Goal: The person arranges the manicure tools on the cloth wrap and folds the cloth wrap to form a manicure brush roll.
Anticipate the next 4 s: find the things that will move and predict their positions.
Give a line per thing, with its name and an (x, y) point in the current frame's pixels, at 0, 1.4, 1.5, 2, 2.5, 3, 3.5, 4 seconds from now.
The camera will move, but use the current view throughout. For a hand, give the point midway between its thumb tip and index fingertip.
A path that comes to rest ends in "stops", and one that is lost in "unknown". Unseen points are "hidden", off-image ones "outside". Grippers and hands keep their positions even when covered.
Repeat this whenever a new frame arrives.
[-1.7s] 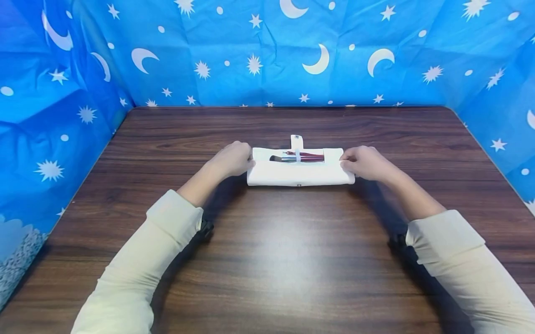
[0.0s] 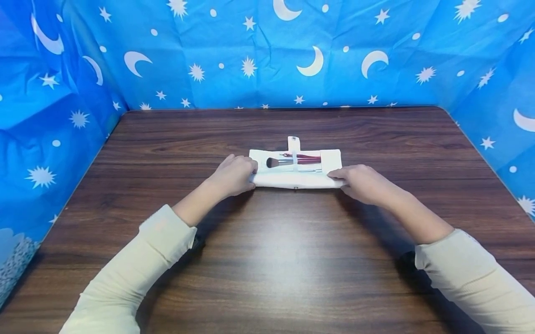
left hand: (258, 181) (260, 165) (270, 161) (293, 170) stops
right hand: (340, 181) (338, 165) (338, 166) (324, 158) (297, 153) (297, 157) (297, 168) (295, 171)

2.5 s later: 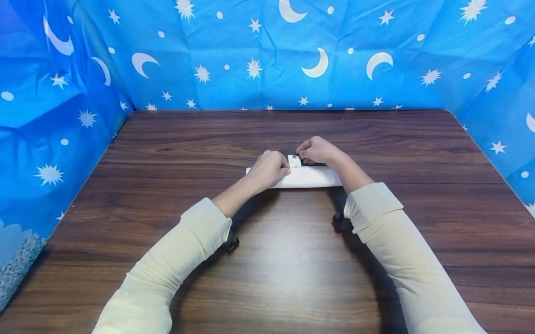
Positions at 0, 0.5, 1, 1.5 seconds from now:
right hand: (302, 154) (301, 158) (302, 169) (300, 171)

